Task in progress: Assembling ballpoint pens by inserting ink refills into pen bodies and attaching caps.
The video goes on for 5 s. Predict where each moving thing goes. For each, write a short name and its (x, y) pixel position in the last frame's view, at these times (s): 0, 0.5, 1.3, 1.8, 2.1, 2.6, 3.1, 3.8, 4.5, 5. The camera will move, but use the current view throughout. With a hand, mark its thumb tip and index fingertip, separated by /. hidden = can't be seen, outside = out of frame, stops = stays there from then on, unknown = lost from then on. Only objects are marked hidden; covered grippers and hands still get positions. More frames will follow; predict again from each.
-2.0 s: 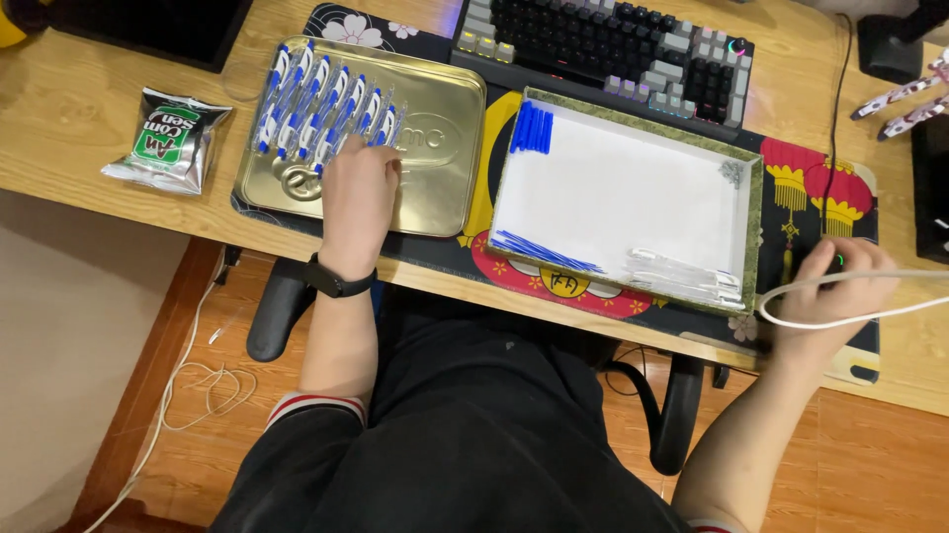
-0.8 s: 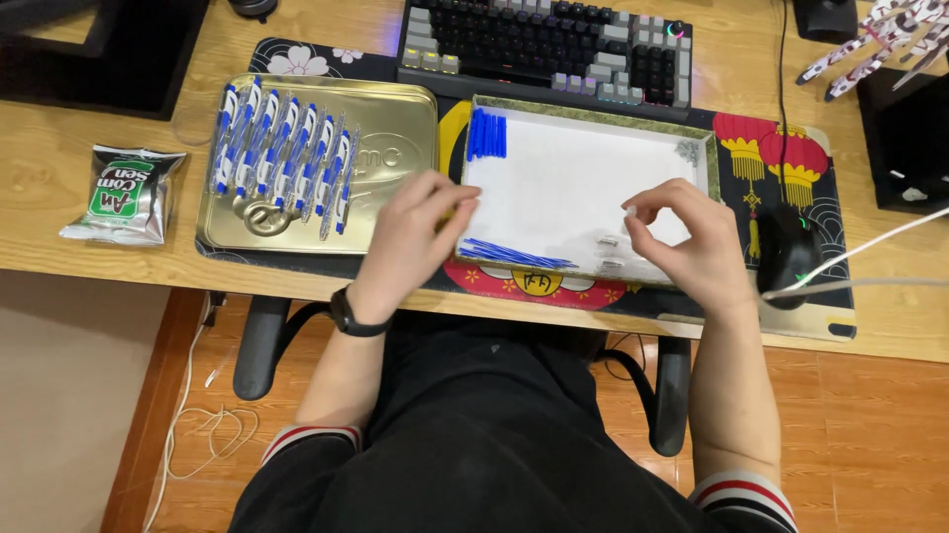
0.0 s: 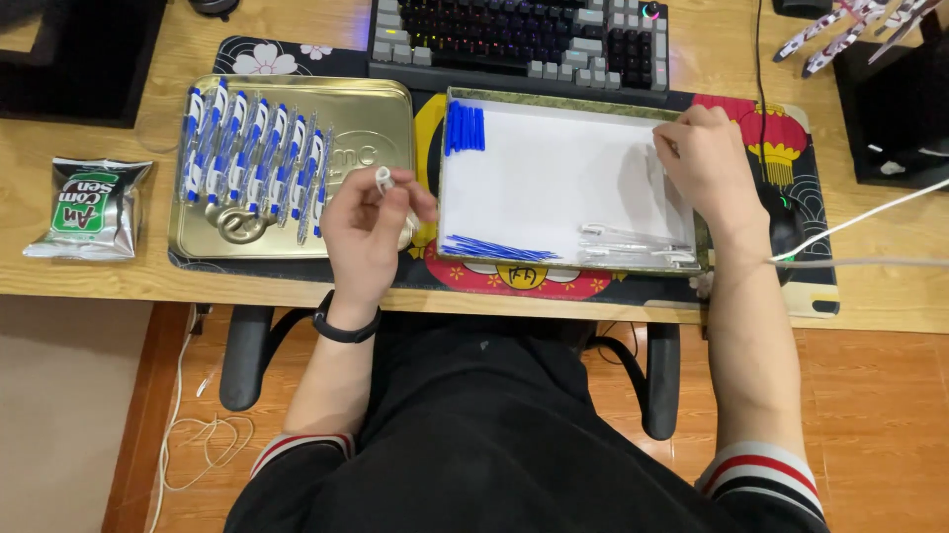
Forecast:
clear pen barrel with white clip: (391, 192) (417, 191) (423, 194) (422, 192) (422, 191) (473, 221) (492, 245) (501, 237) (477, 221) (465, 216)
small metal spring: hidden hidden hidden hidden (660, 142) (623, 155) (531, 233) (531, 231) hidden hidden
black computer mouse: (781, 230) (781, 230) (781, 230) (781, 230) (781, 230) (781, 230) (781, 230) (781, 230) (765, 214) (758, 221)
left hand: (409, 186)/(419, 177) (428, 195)/(433, 183) (438, 200)/(441, 186) (436, 198)/(440, 186) (435, 198)/(438, 185) (483, 226)/(494, 204) (503, 247)/(517, 228) (509, 246)/(520, 225) (486, 226)/(495, 200) (479, 220)/(488, 185)
right hand: (663, 140)/(659, 137) (667, 149)/(669, 145) (686, 146)/(681, 137) (673, 147)/(666, 143) (671, 143)/(659, 125) (638, 158)/(629, 135) (548, 232)/(529, 208) (540, 239)/(520, 216) (742, 201)/(775, 180) (742, 215)/(758, 199)

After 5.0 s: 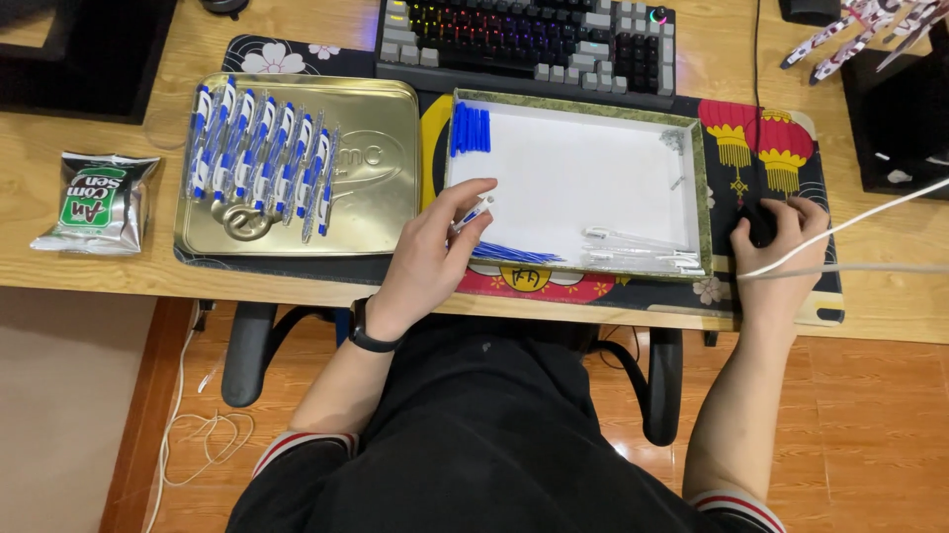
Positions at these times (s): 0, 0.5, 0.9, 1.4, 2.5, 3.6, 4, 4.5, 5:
thin blue ink refill: hidden hidden hidden hidden (513, 252) (532, 210) (554, 186) (514, 199) hidden
black computer mouse: (764, 227) (769, 235) (768, 236) (780, 255) stops
left hand: (484, 221)/(494, 186) (484, 219)/(485, 190) (486, 222)/(485, 200) (495, 226)/(505, 204) (488, 223)/(495, 201) (489, 222)/(500, 209) (489, 222)/(494, 213) (487, 216)/(488, 190) (484, 220)/(479, 179)
right hand: (748, 220)/(764, 205) (758, 229)/(775, 211) (754, 229)/(771, 210) (664, 213)/(686, 176) (520, 243)/(517, 240) (532, 213)/(530, 197) (567, 176)/(560, 173) (517, 205)/(497, 174) (515, 177)/(487, 127)

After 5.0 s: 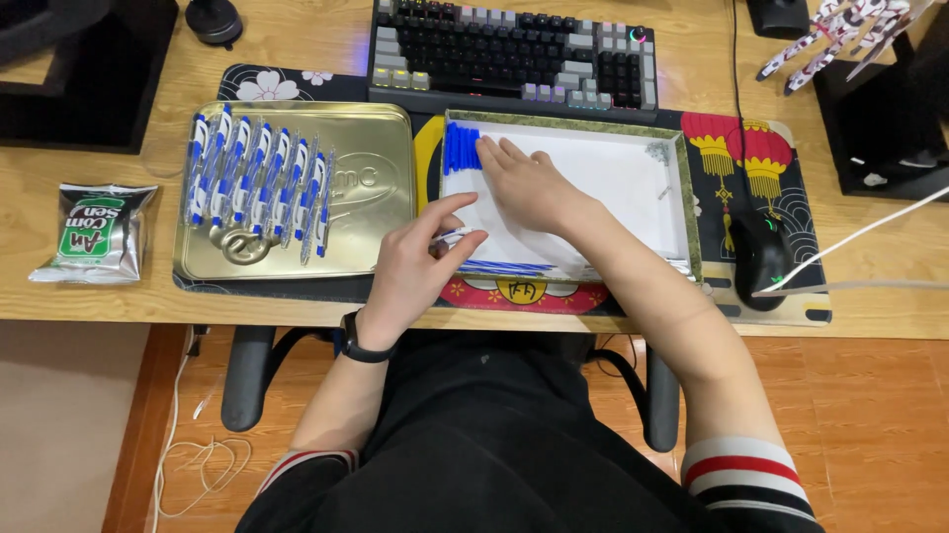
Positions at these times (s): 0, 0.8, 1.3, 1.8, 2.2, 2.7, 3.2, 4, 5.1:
clear pen barrel with white clip: (449, 237) (449, 248) (479, 233) (503, 254) (523, 267) (528, 266) (516, 266) (421, 231) (354, 180)
blue pen cap: (479, 148) (561, 148) (625, 148) (550, 248) (547, 263) (536, 257) (516, 253) (449, 211) (351, 157)
left hand: (478, 237)/(472, 198) (480, 242)/(481, 209) (486, 239)/(491, 223) (508, 257)/(516, 242) (519, 267)/(527, 257) (519, 262)/(527, 252) (515, 260)/(515, 245) (439, 220)/(446, 213) (356, 199)/(356, 192)
right hand: (506, 193)/(477, 147) (553, 189)/(547, 183) (635, 129)/(632, 123) (526, 250)/(525, 242) (530, 262)/(534, 250) (541, 259)/(535, 248) (509, 284)/(511, 223) (561, 269)/(562, 209) (636, 228)/(630, 202)

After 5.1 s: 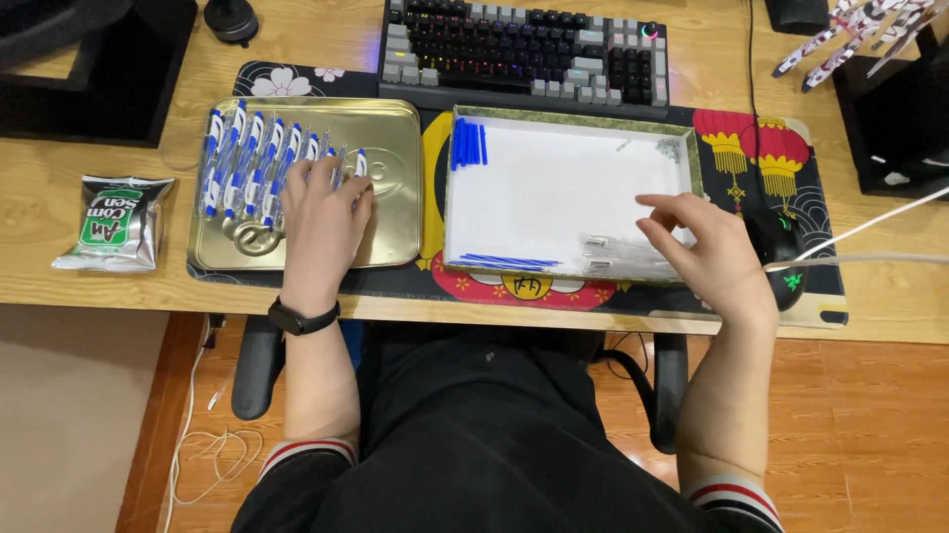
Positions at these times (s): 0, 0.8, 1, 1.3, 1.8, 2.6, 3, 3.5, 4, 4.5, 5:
clear pen barrel with white clip: (360, 170) (346, 183) stops
clear pen barrel with white clip: (626, 243) (622, 244) (628, 218) (553, 262) (502, 217) (506, 220) (504, 228) (498, 224) (503, 224) stops
small metal spring: (623, 145) (623, 145) (623, 145) (623, 145) hidden hidden hidden (538, 212) (536, 215) hidden hidden
left hand: (366, 195)/(367, 187) (375, 192)/(375, 176) (399, 194)/(405, 178) (525, 271)/(538, 236) (488, 235)/(504, 207) (491, 236)/(508, 210) (496, 239)/(505, 221) stops
right hand: (645, 226)/(638, 200) (617, 259)/(619, 239) (619, 228)/(618, 212) (556, 270)/(551, 251) (613, 184)/(615, 156) (629, 179)/(619, 161) (633, 184)/(625, 185) (555, 210)/(548, 200) (544, 219)/(539, 208) (523, 259)/(521, 252) (529, 261)/(528, 258)

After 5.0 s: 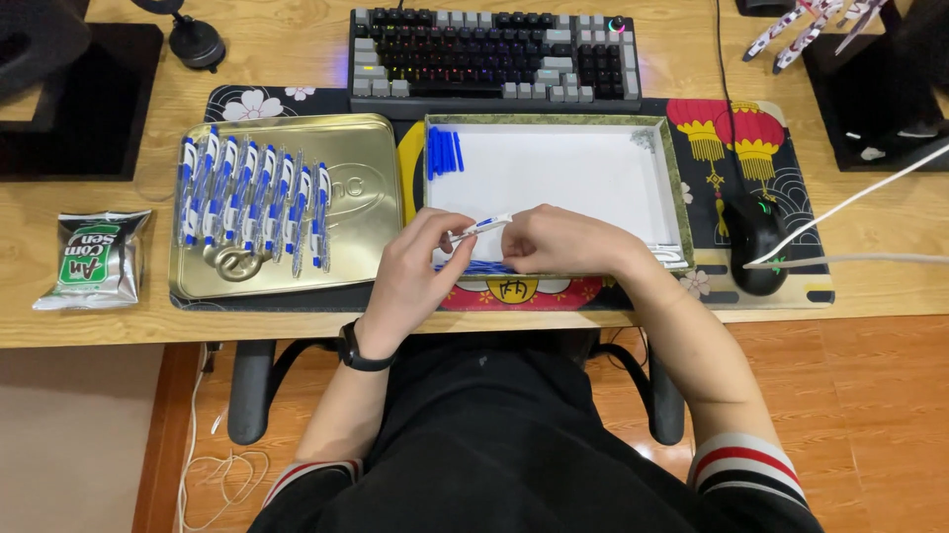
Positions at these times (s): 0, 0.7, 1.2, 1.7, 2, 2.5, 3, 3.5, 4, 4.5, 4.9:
clear pen barrel with white clip: (477, 228) (469, 224) (451, 217) (448, 232) (446, 241) (435, 242) (431, 240) (424, 238) (427, 241) (435, 250) (438, 260)
thin blue ink refill: (489, 266) (489, 234) (499, 211) (536, 180) (527, 198) (511, 209) (473, 222) hidden hidden hidden hidden
blue pen cap: (458, 151) (458, 151) (458, 151) (458, 151) (458, 151) (458, 151) (458, 151) (462, 155) (465, 172) (516, 177) (498, 218)
left hand: (472, 241)/(473, 226) (466, 238)/(468, 223) (461, 230)/(457, 201) (441, 225)/(459, 194) (469, 237)/(467, 228) (464, 235)/(461, 229) (464, 236)/(455, 211) (459, 233)/(439, 195) (461, 238)/(448, 202) (464, 240)/(466, 226) (468, 241)/(473, 227)
right hand: (509, 265)/(509, 262) (517, 223)/(509, 214) (529, 216)/(532, 217) (535, 190)/(527, 187) (533, 198)/(528, 187) (534, 197)/(508, 200) (490, 212)/(478, 177) (484, 180)/(461, 156) (492, 172)/(477, 161) (529, 191)/(513, 170) (503, 218)/(497, 204)

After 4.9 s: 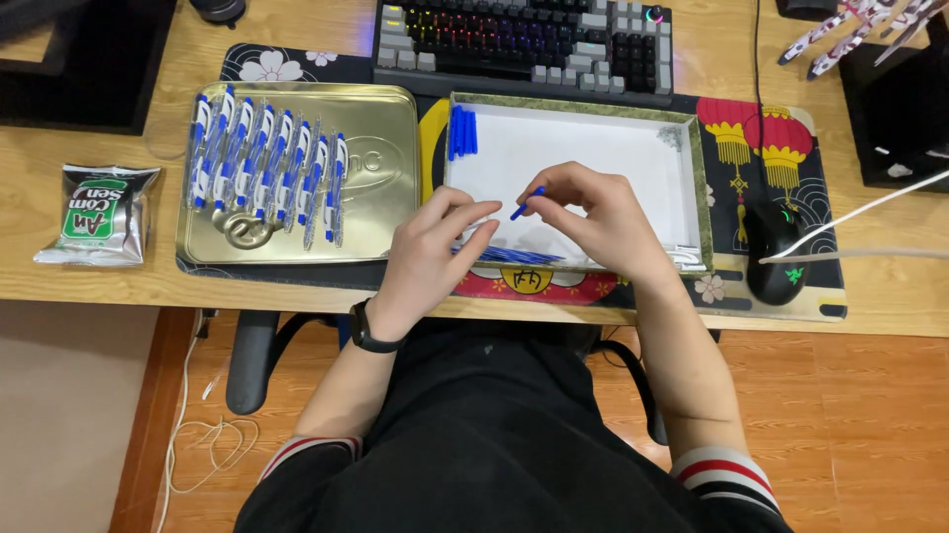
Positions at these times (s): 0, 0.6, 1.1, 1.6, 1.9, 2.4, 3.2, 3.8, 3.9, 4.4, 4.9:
clear pen barrel with white clip: (461, 241) (470, 236) (468, 232) (472, 238) (486, 235) (459, 222) (414, 200) (396, 198) (390, 192) (379, 186) (381, 183)
blue pen cap: (528, 203) (521, 209) (515, 216) (508, 221) (507, 228) hidden hidden (404, 197) (381, 188) hidden hidden
left hand: (493, 224)/(500, 210) (499, 229)/(505, 212) (495, 225)/(504, 210) (496, 229)/(505, 214) (503, 237)/(506, 217) (449, 205)/(461, 192) (427, 196)/(434, 172) (422, 193)/(411, 183) (413, 189)/(396, 183) (373, 200)/(362, 193) (370, 206)/(365, 199)
right hand: (532, 203)/(528, 188) (521, 205)/(528, 192) (513, 222)/(519, 207) (521, 221)/(524, 215) (519, 231)/(515, 228) (535, 219)/(517, 208) (533, 224)/(516, 216) stops

